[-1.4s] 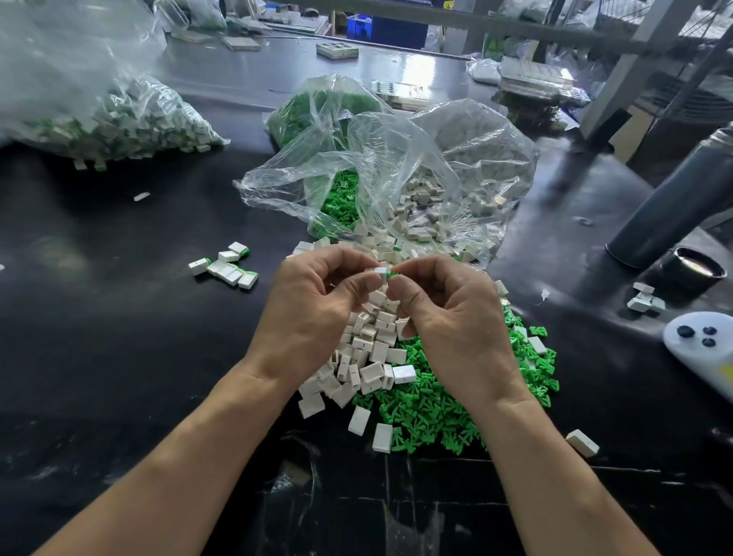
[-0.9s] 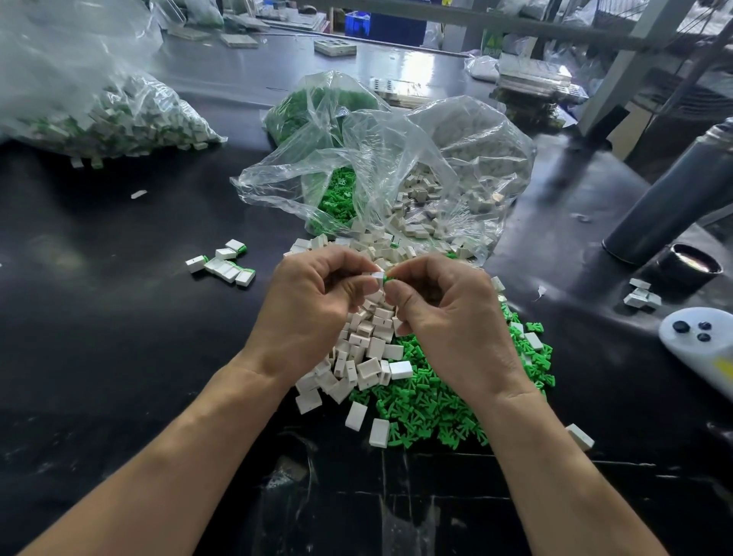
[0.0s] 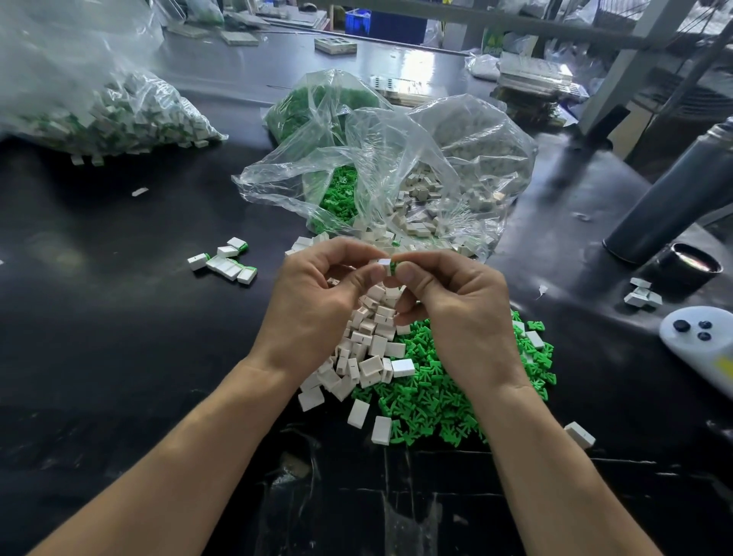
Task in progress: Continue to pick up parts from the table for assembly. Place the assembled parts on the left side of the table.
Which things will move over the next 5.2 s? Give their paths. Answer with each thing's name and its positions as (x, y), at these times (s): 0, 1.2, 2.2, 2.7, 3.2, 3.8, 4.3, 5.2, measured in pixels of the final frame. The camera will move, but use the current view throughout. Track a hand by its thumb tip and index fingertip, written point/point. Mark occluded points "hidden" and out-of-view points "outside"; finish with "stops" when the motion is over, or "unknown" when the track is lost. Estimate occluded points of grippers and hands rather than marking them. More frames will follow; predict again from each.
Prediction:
white plastic housing: (384, 265) (412, 275) (409, 271) (383, 255) (382, 269) (302, 264) (258, 261) hidden
green plastic clip: (393, 267) (416, 270) (412, 266) (390, 255) (385, 266) hidden hidden hidden
left hand: (382, 269)/(385, 260) (412, 283)/(418, 274) (412, 275)/(417, 271) (388, 262)/(387, 256) (381, 276)/(387, 267) (303, 250)/(308, 245) (258, 254)/(259, 246) (302, 256)/(304, 252)
right hand: (403, 272)/(393, 264) (425, 239)/(378, 282) (428, 247)/(375, 282) (405, 249)/(398, 253) (392, 265)/(391, 266) (443, 287)/(439, 279) (422, 293)/(423, 287) (418, 295)/(421, 287)

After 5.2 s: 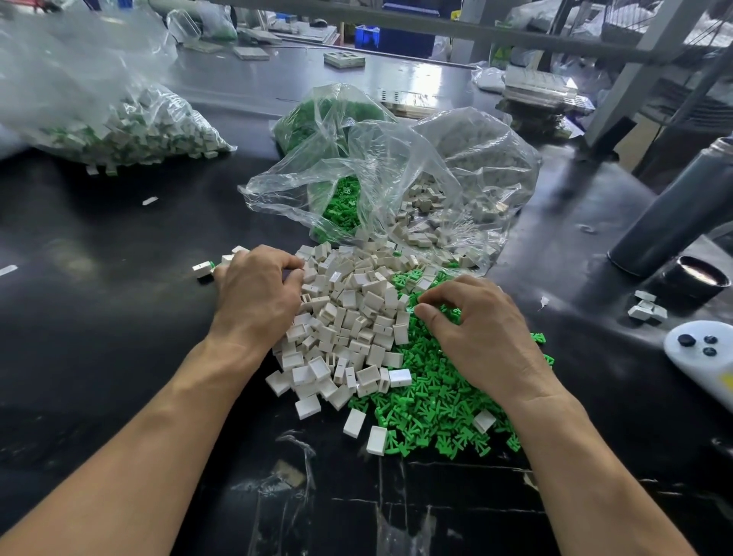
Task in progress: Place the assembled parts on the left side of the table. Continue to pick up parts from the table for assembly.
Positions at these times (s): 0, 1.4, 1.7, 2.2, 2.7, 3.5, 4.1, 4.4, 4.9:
white plastic housing: hidden (361, 274) (357, 267) (382, 280) (384, 284) (385, 280) (385, 286) stops
left hand: (303, 264)/(305, 261) (373, 277)/(375, 264) (371, 272)/(372, 261) (384, 291)/(389, 273) (389, 294)/(395, 276) (390, 291)/(394, 277) (383, 294)/(389, 282) stops
right hand: (416, 305)/(419, 297) (413, 315)/(412, 307) (417, 299)/(419, 288) (406, 288)/(401, 269) (401, 291)/(400, 274) (399, 288)/(399, 278) (395, 298)/(397, 286) stops

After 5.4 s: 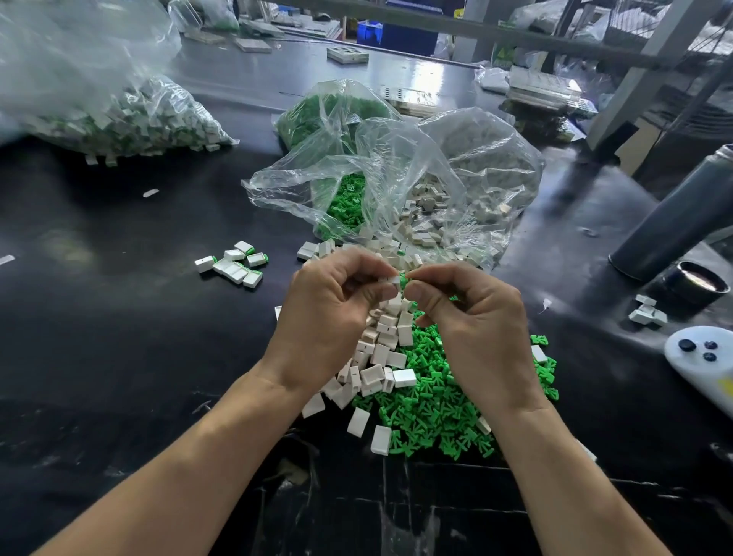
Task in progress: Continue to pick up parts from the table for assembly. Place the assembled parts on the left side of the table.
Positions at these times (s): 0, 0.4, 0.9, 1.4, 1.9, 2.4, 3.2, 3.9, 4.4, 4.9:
white plastic housing: (392, 280) (394, 288) (395, 274) (424, 278) (435, 276) (434, 280) (428, 278) (410, 272) (363, 254) (260, 261)
green plastic clip: (403, 281) (403, 288) (406, 275) (434, 278) (444, 277) (440, 278) (434, 276) (394, 263) (370, 255) (266, 260)
left hand: (390, 290)/(394, 279) (380, 298)/(393, 288) (395, 286)/(398, 275) (425, 287)/(424, 281) (435, 289)/(434, 278) (439, 290)/(436, 283) (435, 286)/(432, 277) (419, 285)/(413, 276) (366, 266)/(366, 252) (260, 254)/(260, 253)
right hand: (407, 289)/(407, 279) (405, 297)/(404, 289) (424, 272)/(410, 273) (443, 252)/(398, 313) (452, 251)/(413, 307) (448, 258)/(390, 275) (444, 257)/(394, 289) (417, 269)/(415, 269) (427, 273)/(425, 279) (450, 290)/(445, 292)

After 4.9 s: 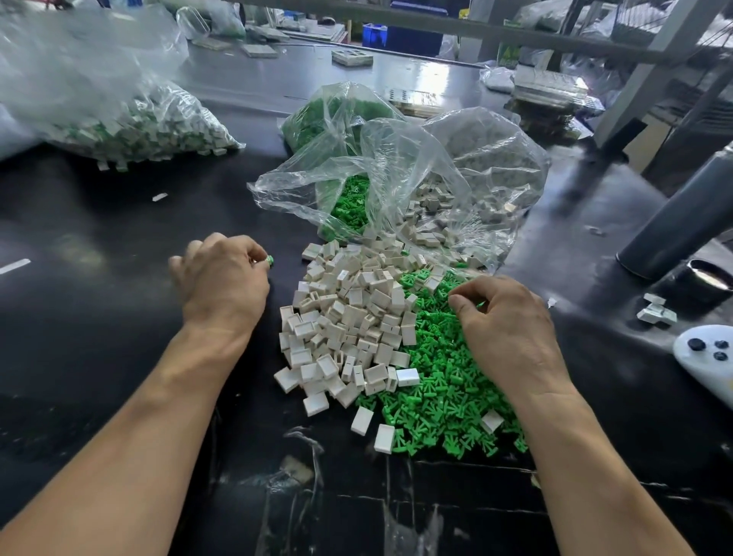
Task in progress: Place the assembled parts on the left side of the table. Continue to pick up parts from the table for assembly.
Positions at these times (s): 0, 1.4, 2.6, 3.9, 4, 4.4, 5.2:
left hand: (266, 256)/(265, 255) (405, 299)/(407, 271) (396, 284)/(402, 263) (401, 282)/(400, 270) (400, 283)/(399, 273) (393, 293)/(401, 281) (392, 293)/(402, 281)
right hand: (453, 290)/(448, 292) (440, 276)/(438, 276) (417, 283)/(416, 271) (412, 284)/(412, 276) (409, 285)/(411, 277) (408, 292)/(407, 285) (411, 295)/(407, 289)

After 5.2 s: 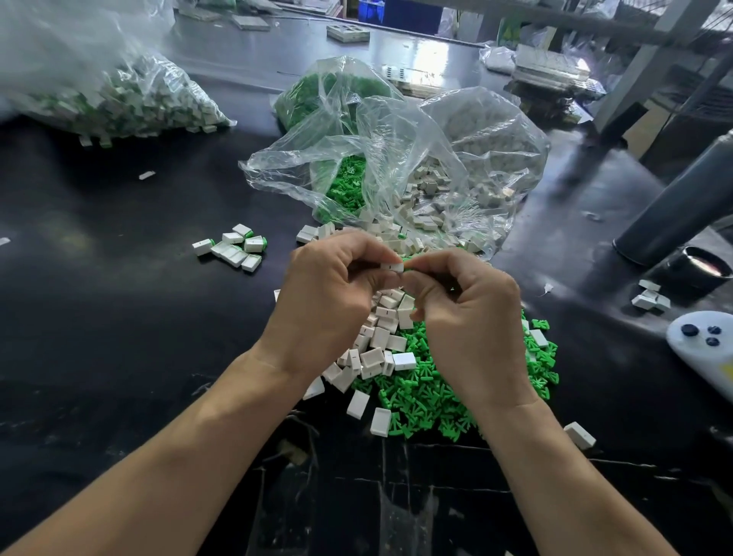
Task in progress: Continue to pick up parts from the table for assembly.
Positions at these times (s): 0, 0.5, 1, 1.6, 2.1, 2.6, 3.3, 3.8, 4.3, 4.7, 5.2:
white plastic housing: (393, 267) (406, 252) (435, 269) (437, 272) (437, 270) (436, 271) (429, 270) (424, 257) (401, 248) (398, 253) (399, 257)
green plastic clip: (412, 257) (418, 252) (442, 267) (444, 271) (443, 268) (441, 269) (435, 268) (432, 260) (407, 250) stops
left hand: (389, 275)/(400, 262) (405, 260)/(402, 248) (436, 276)/(438, 273) (436, 277)/(435, 272) (437, 275)/(434, 271) (439, 273)/(438, 269) (432, 277)/(432, 273) (430, 267)/(425, 260) (398, 257)/(403, 244) (392, 261)/(402, 247) (390, 268)/(404, 251)
right hand: (408, 278)/(404, 271) (452, 231)/(402, 267) (451, 242)/(399, 268) (450, 236)/(398, 262) (449, 241)/(407, 284) (450, 244)/(393, 259) (442, 247)/(389, 273) (463, 229)/(419, 281) (408, 263)/(412, 255) (402, 269)/(411, 257) (395, 286)/(405, 281)

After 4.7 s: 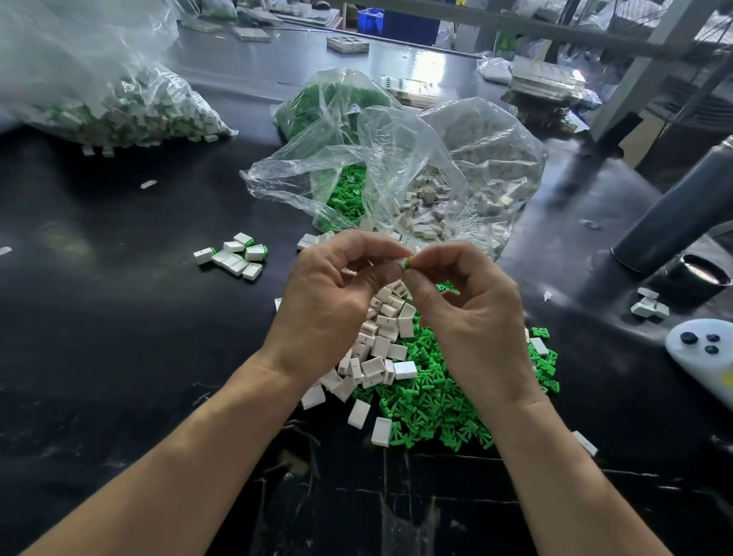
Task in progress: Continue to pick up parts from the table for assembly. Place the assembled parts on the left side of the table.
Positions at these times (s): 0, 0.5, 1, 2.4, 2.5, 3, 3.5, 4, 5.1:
white plastic housing: (400, 264) (401, 268) (395, 265) (253, 250) hidden hidden hidden (256, 259) (256, 259)
green plastic clip: (405, 264) (405, 265) (404, 265) (264, 250) hidden hidden hidden hidden (267, 260)
left hand: (393, 271)/(403, 257) (392, 278)/(405, 261) (389, 267)/(393, 257) (258, 255)/(251, 241) (281, 252)/(276, 242) (323, 275)/(325, 269) (345, 271)/(338, 273) (368, 282)/(347, 283) (379, 256)/(387, 250)
right hand: (403, 278)/(412, 267) (396, 296)/(407, 290) (409, 276)/(409, 250) (443, 278)/(442, 278) (444, 283)/(443, 283) (439, 297)/(442, 290) (430, 300)/(442, 299) (426, 303)/(435, 299) (415, 272)/(416, 260)

